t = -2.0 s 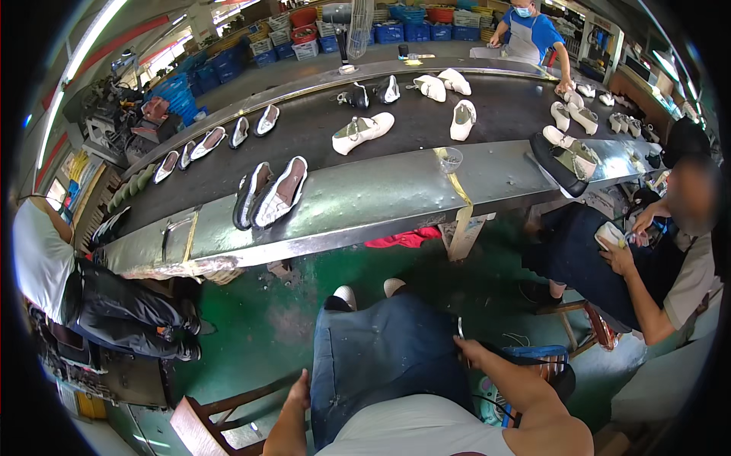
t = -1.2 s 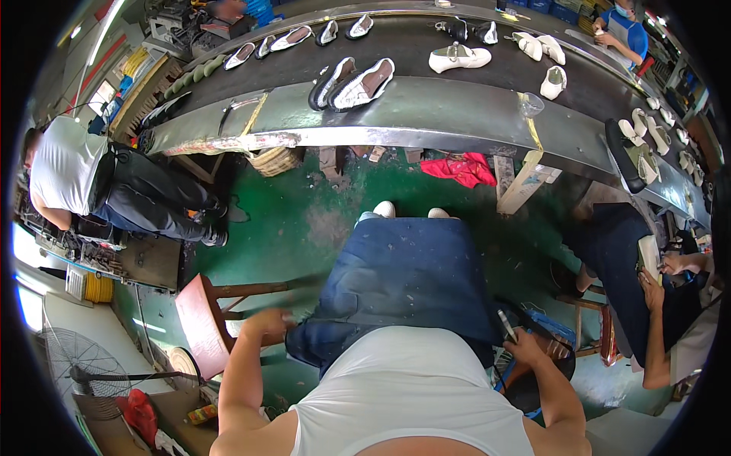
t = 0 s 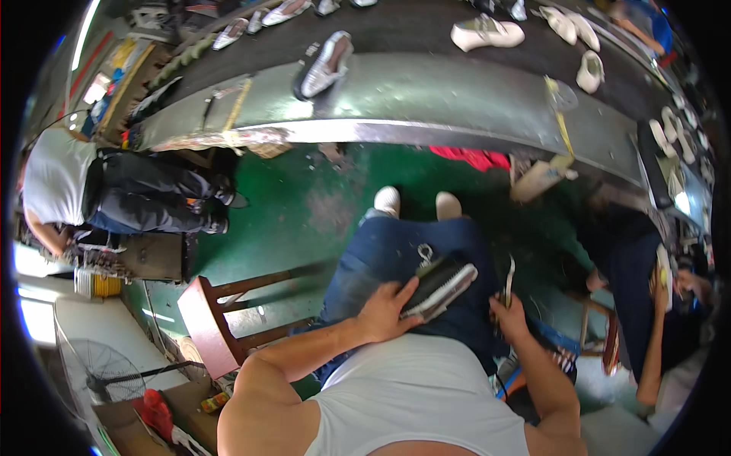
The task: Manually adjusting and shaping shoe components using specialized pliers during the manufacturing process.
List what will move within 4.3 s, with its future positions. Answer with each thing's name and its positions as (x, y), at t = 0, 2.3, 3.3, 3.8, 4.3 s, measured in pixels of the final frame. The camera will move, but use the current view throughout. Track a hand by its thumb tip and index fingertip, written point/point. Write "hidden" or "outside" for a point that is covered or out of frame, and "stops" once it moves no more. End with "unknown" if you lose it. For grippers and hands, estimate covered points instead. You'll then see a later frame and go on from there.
metal lasting pliers: (508, 285) (490, 251) (443, 240) (474, 240) (471, 275)
black loafer on a last: (439, 290) (422, 292) (429, 290) (444, 248) (442, 275)
left hand: (418, 320)/(414, 280) (428, 316)/(419, 270) (435, 309)/(413, 269) (430, 254)/(421, 222) (423, 299)/(434, 264)
right hand: (491, 300)/(495, 298) (460, 287)/(463, 266) (434, 267)/(434, 257) (445, 272)/(460, 263) (460, 302)/(463, 289)

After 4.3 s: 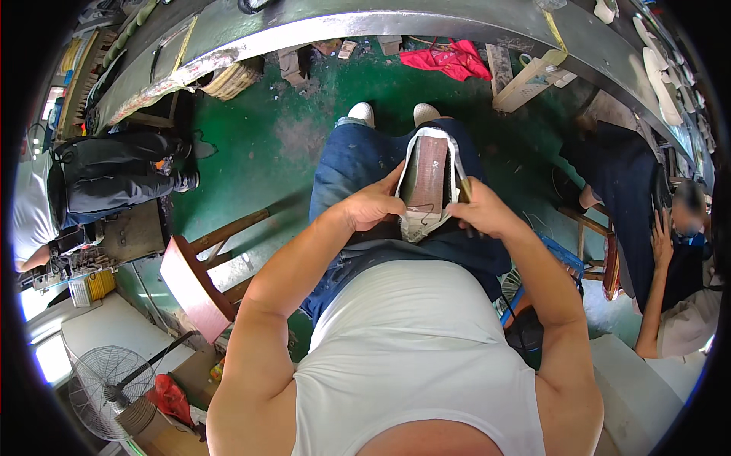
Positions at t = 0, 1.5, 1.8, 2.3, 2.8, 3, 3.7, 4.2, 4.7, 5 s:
metal lasting pliers: (463, 180) (468, 177) (449, 167) (458, 194) (472, 193) (458, 200) (451, 187) (459, 191) (451, 159) (452, 157)
left hand: (410, 209)/(419, 169) (423, 195)/(430, 163) (423, 201)/(423, 165) (407, 216)/(397, 158) (420, 133)/(424, 146) (408, 170)/(420, 166) (420, 179)/(404, 154) (428, 185)/(433, 155) (425, 184)/(435, 164) (428, 185)/(421, 151)
right hand: (453, 210)/(454, 196) (476, 198)/(480, 196) (457, 184)/(469, 185) (465, 218)/(467, 212) (479, 224)/(478, 210) (475, 227)/(471, 200) (456, 217)/(454, 215) (460, 212)/(453, 218) (461, 170)/(468, 189) (458, 168)/(463, 186)

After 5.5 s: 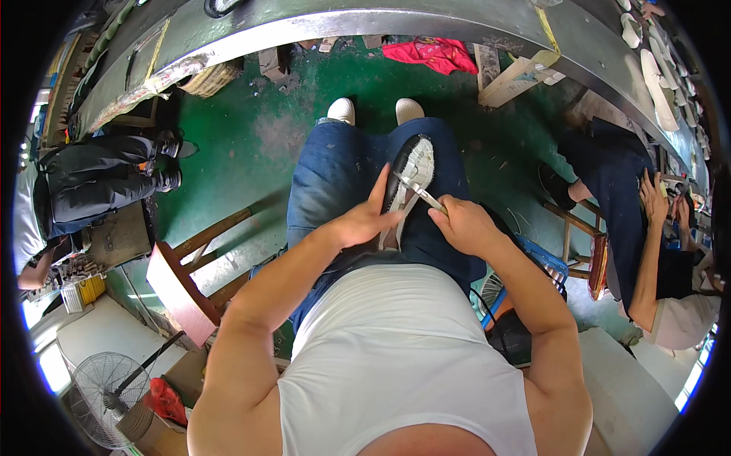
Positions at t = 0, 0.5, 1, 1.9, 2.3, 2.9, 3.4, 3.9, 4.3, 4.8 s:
metal lasting pliers: (421, 194) (440, 188) (433, 166) outside outside (494, 17) (409, 192) (411, 190) (395, 164) (431, 204)
black loafer on a last: (407, 188) (402, 185) (393, 194) outside outside outside hidden hidden hidden hidden
black loafer on a last: (224, 6) (224, 6) (224, 6) (224, 6) (224, 6) (349, 157) (375, 186) (377, 183) (376, 180) (376, 189)
left hand: (399, 212)/(381, 168) (405, 174)/(396, 161) (408, 187)/(401, 164) outside outside (341, 113)/(326, 78) (361, 150)/(364, 125) (362, 150)/(363, 125) (362, 148)/(360, 125) (368, 184)/(357, 143)
right hand: (432, 213)/(445, 212) (445, 213)/(444, 220) (441, 176)/(447, 192) (495, 18)/(508, 1) (499, 18)/(513, 3) (498, 45)/(510, 33) (409, 220)/(405, 218) (412, 215)/(403, 211) (400, 189)/(404, 187) (431, 224)/(431, 213)

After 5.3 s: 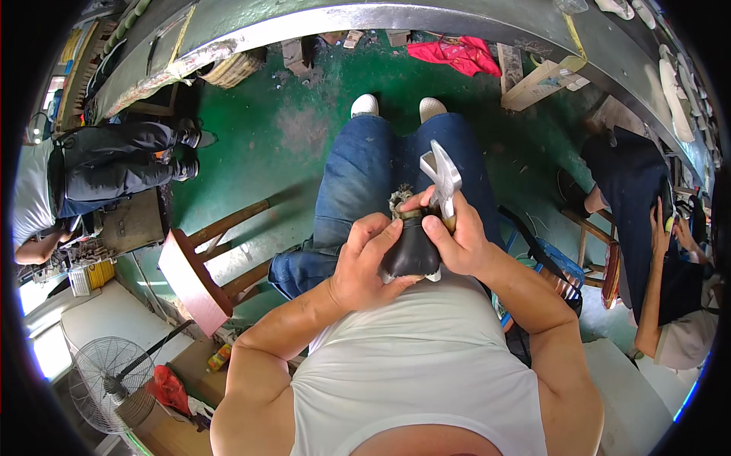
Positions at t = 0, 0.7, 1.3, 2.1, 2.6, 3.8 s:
metal lasting pliers: (442, 185) (460, 162) (453, 203) (448, 175) (451, 159) (446, 191)
black loafer on a last: (410, 243) (427, 173) (441, 176) (431, 167) (426, 171) (421, 169)
left hand: (416, 275)/(402, 222) (407, 190)/(415, 178) (423, 216)/(408, 167) (415, 179)/(413, 152) (422, 190)/(432, 159) (411, 212)/(396, 158)
right hand: (426, 219)/(426, 204) (438, 198)/(455, 184) (472, 219)/(471, 195) (468, 199)/(474, 189) (457, 175)/(468, 177) (452, 211)/(461, 209)

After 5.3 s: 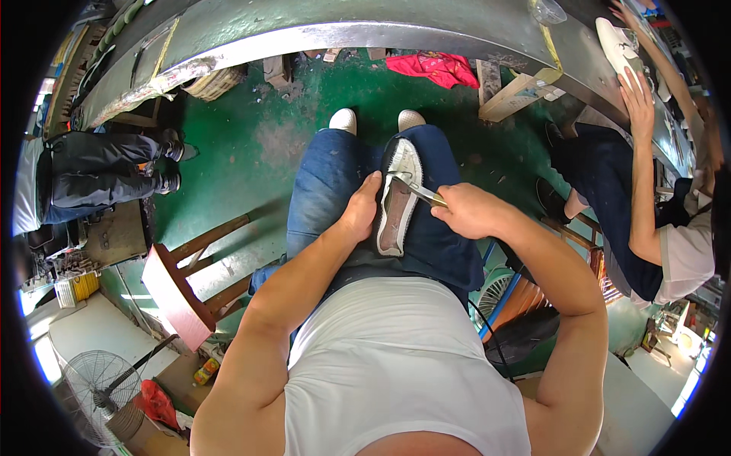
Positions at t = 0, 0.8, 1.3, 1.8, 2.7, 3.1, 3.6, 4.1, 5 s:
metal lasting pliers: (424, 193) (454, 195) (430, 163) (438, 229) (423, 179) (447, 194) (487, 10) (489, 14) (489, 28)
black loafer on a last: (397, 196) (403, 190) (401, 195) (406, 195) (402, 195) (397, 199) outside outside outside
left hand: (373, 172)/(384, 172) (411, 172)/(400, 167) (412, 177)/(395, 170) (420, 182)/(404, 172) (401, 217)/(371, 170) (396, 241)/(371, 178) outside outside outside
right hand: (436, 212)/(446, 210) (458, 213)/(457, 220) (441, 183)/(455, 191) (449, 247)/(455, 236) (432, 195)/(442, 204) (459, 218)/(464, 218) (501, 29)/(514, 13) (504, 32)/(516, 14) (499, 44)/(510, 19)

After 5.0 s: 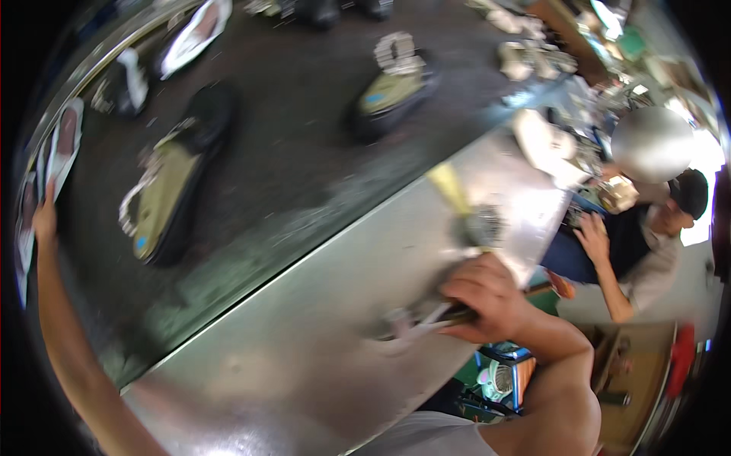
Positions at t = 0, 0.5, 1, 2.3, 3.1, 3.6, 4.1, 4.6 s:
metal lasting pliers: (425, 321) (402, 312) (393, 314) (430, 441) (415, 428) (428, 432) outside (433, 422)
black loafer on a last: (64, 146) (114, 272) (187, 430) (411, 452) (408, 441) (414, 446) outside (420, 436)
black loafer on a last: (42, 169) (82, 282) (135, 427) outside stops
left hand: (52, 183)/(47, 193) (92, 327)/(91, 337) (197, 437)/(145, 414) (391, 451)/(370, 435) (386, 436)/(369, 424) (392, 444)/(374, 431) outside (417, 444)/(390, 434)
right hand: (443, 329)/(446, 289) (429, 320)/(437, 285) (417, 319)/(427, 283) (440, 451)/(434, 447) (430, 434)/(436, 427) (457, 432)/(454, 425) outside (443, 438)/(433, 422)

